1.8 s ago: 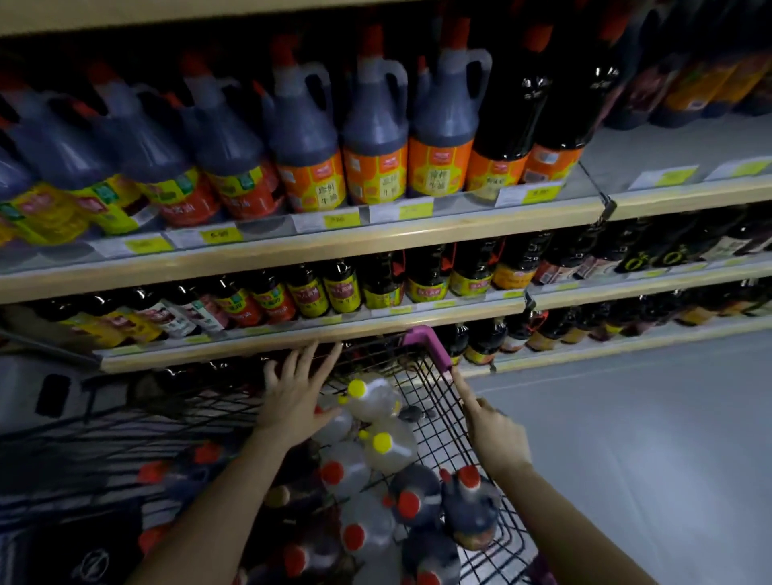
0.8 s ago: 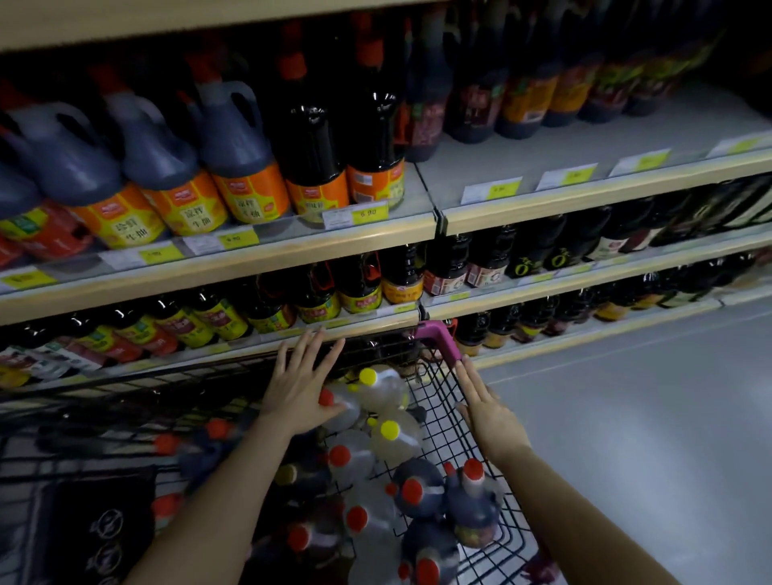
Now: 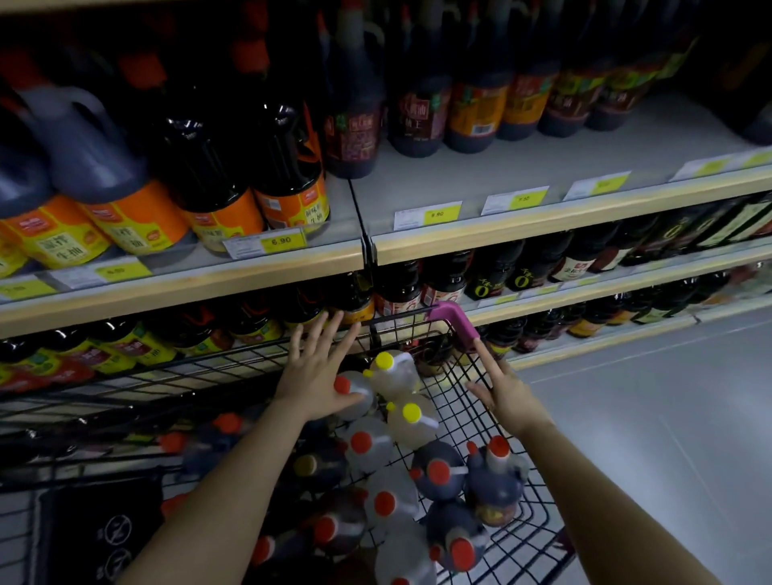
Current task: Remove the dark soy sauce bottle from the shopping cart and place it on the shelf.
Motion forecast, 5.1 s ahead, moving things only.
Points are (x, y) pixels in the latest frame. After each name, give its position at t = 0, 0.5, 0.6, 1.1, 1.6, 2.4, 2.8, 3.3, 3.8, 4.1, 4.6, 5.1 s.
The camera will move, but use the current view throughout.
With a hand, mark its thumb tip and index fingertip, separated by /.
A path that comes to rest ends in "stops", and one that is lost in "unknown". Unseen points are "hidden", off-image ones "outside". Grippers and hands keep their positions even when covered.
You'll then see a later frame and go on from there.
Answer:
wire shopping cart with pink corners: (277, 464) (296, 468) (296, 476) (198, 494) stops
soy sauce jug with dark red label: (239, 437) (239, 437) (239, 437) (239, 437) (227, 438) (180, 435) (121, 423) (194, 372) (266, 386) (287, 389) (362, 322) (513, 273)
soy sauce jug with dark red label: (199, 454) (199, 454) (199, 454) (199, 454) (199, 454) (199, 454) (199, 454) (191, 481) (185, 501) (151, 505) (111, 477) (374, 396)
left hand: (365, 398)/(354, 325) (377, 375)/(360, 307) (341, 370)/(323, 314) (69, 554)/(29, 501) (49, 548)/outside (50, 548)/outside (96, 539)/(31, 472) (171, 494)/(120, 440) (176, 497)/(174, 477) (138, 477)/(129, 467) (81, 407)/(63, 394) (345, 333)/(317, 325)
right hand: (466, 379)/(476, 335) (472, 376)/(487, 329) (455, 374)/(468, 330) (219, 465)/(216, 416) (172, 455)/(156, 422) (116, 450)/(100, 430) outside (56, 495)/(94, 380) (177, 452)/(222, 379) (220, 456)/(249, 377) (324, 398)/(347, 321) (541, 338)/(516, 266)

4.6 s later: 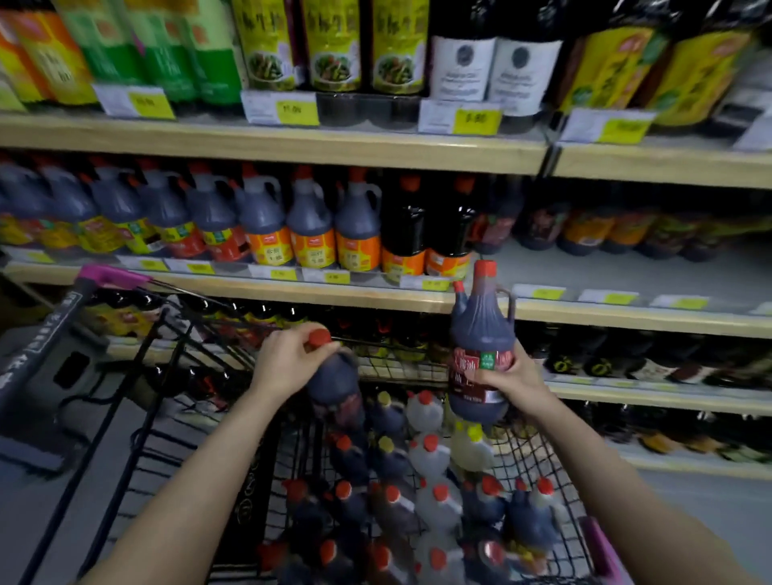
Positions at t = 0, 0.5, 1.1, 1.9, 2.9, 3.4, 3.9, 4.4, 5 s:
soy sauce jug with dark red label: (480, 347) (588, 343) (577, 290) (503, 237) (513, 236) stops
soy sauce jug with dark red label: (335, 384) (492, 386) (481, 361) (459, 330) (602, 269) (562, 238) (558, 243) stops
left hand: (339, 339)/(326, 331) (487, 342)/(470, 333) (488, 305)/(471, 299) (453, 289)/(441, 283) (542, 287)/(514, 257) (511, 309)/(483, 269) (524, 295)/(497, 265) (479, 453)/(459, 419) outside/(262, 576)
right hand: (462, 377)/(480, 340) (613, 384)/(601, 338) (581, 330)/(599, 281) (505, 266)/(510, 231) (579, 297)/(616, 254) (545, 254)/(574, 227) (565, 280)/(597, 241) (547, 443)/(535, 398) (445, 555)/(436, 513)

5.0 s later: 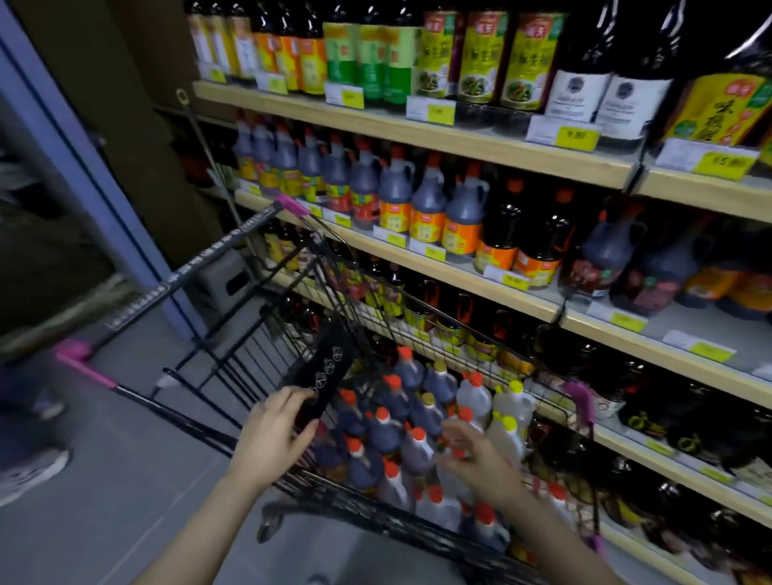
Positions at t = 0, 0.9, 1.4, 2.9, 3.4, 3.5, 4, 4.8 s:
soy sauce jug with orange label: (326, 444) (330, 394) (335, 396) (371, 362) (385, 377) (388, 377) (414, 387) (696, 513)
soy sauce jug with orange label: hidden (317, 433) (317, 433) (321, 437) (336, 439) (336, 439) (331, 387) (496, 428)
left hand: (317, 416)/(313, 396) (278, 325)/(269, 301) (275, 325)/(269, 305) (332, 421)/(338, 390) (335, 411)/(342, 409) (333, 413)/(337, 412) (341, 359)/(336, 352) (514, 389)/(503, 376)
right hand: (435, 456)/(440, 430) (336, 392)/(348, 376) (350, 395)/(350, 383) (354, 376)/(397, 354) (368, 390)/(399, 378) (373, 391)/(404, 378) (400, 403)/(432, 375) (650, 521)/(697, 482)

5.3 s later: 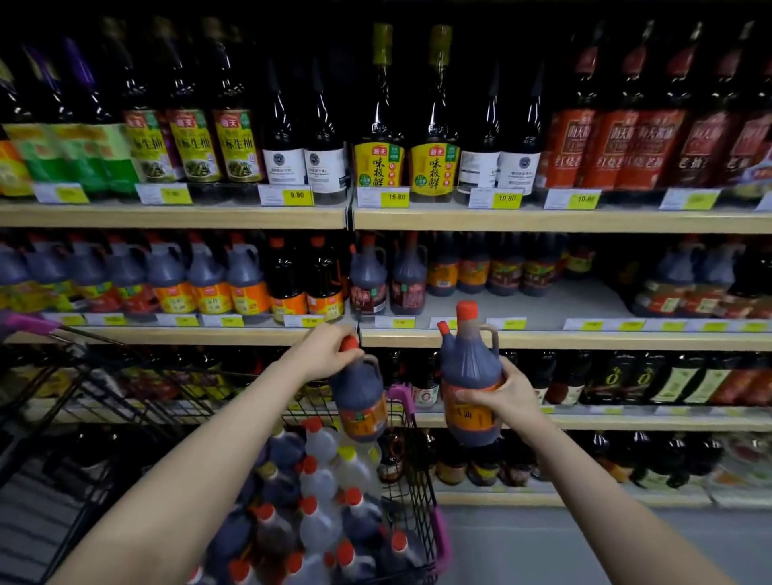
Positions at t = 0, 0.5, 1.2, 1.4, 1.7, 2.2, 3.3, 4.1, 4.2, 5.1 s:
soy sauce jug with orange label: (470, 379) (467, 283) (446, 280) stops
soy sauce jug with orange label: (358, 391) (385, 354) (388, 346) (393, 343) (419, 338) (488, 307) (486, 281) stops
left hand: (362, 350)/(353, 350) (385, 314)/(378, 314) (387, 309)/(382, 309) (396, 300)/(388, 301) (430, 300)/(424, 299) (432, 282)/(430, 288) (409, 332)/(401, 315) (196, 529)/(200, 510) (198, 529)/(202, 510) (161, 461)/(165, 443)
right hand: (458, 398)/(475, 363) (455, 303)/(473, 268) (439, 294)/(456, 269) (437, 323)/(459, 288) (405, 370)/(431, 328) (471, 320)/(498, 292) (476, 304)/(497, 281) (295, 484)/(296, 474) (289, 500)/(290, 490) (204, 466)/(219, 448)

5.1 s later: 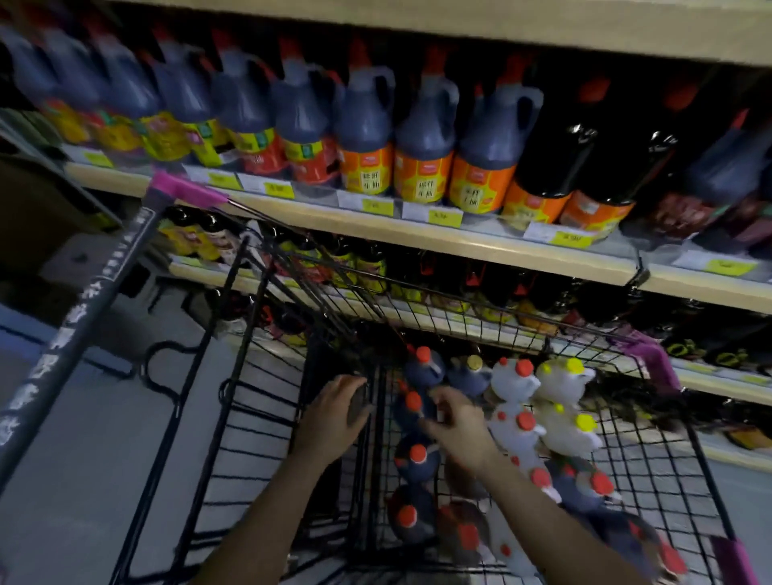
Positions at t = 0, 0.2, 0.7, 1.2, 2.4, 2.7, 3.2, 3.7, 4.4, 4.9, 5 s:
soy sauce jug with yellow and maroon label: (414, 411) (409, 408) (414, 393) (450, 359) (360, 373) (364, 360) (490, 369) outside outside outside outside
soy sauce jug with yellow and maroon label: (423, 369) (423, 369) (423, 369) hidden (418, 365) (430, 363) (611, 416) outside outside outside outside
left hand: (369, 399)/(363, 372) (371, 407)/(366, 382) (393, 424)/(377, 376) (454, 422)/(433, 364) (379, 405)/(349, 368) (383, 390)/(350, 350) (507, 423)/(478, 342) outside outside outside outside
right hand: (421, 416)/(427, 390) (407, 409)/(410, 387) (434, 375)/(437, 356) (469, 322)/(479, 285) (416, 359)/(422, 347) (440, 349)/(446, 351) (691, 384)/(696, 392) outside outside outside outside

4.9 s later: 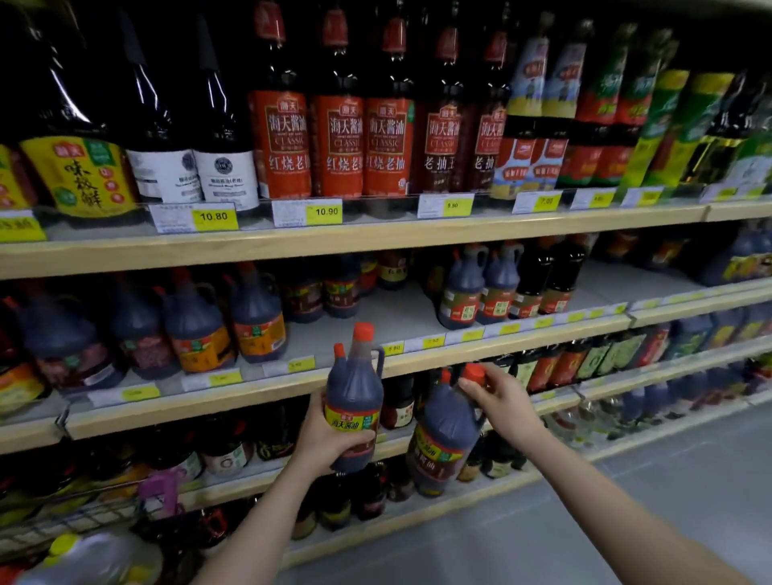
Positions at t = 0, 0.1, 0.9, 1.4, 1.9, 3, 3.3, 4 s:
soy sauce jug with yellow and maroon label: (353, 400) (362, 386) (320, 308) (330, 310) (330, 310) (320, 304) (317, 305) (331, 307)
soy sauce jug with yellow and maroon label: (445, 432) (453, 424) (423, 378) (430, 375) (418, 378) (364, 298) (357, 297) (371, 295)
left hand: (375, 438)/(341, 389) (384, 419)/(346, 377) (338, 337)/(307, 306) (379, 396)/(357, 353) (434, 419)/(403, 378) (346, 328)/(294, 304) (341, 329)/(292, 306) (334, 420)/(306, 408)
right hand: (459, 379)/(465, 379) (462, 374)/(468, 372) (438, 338)/(440, 339) (435, 326)/(436, 325) (422, 363)/(439, 337) (350, 313)/(377, 275) (342, 307)/(371, 268) (364, 396)/(357, 376)

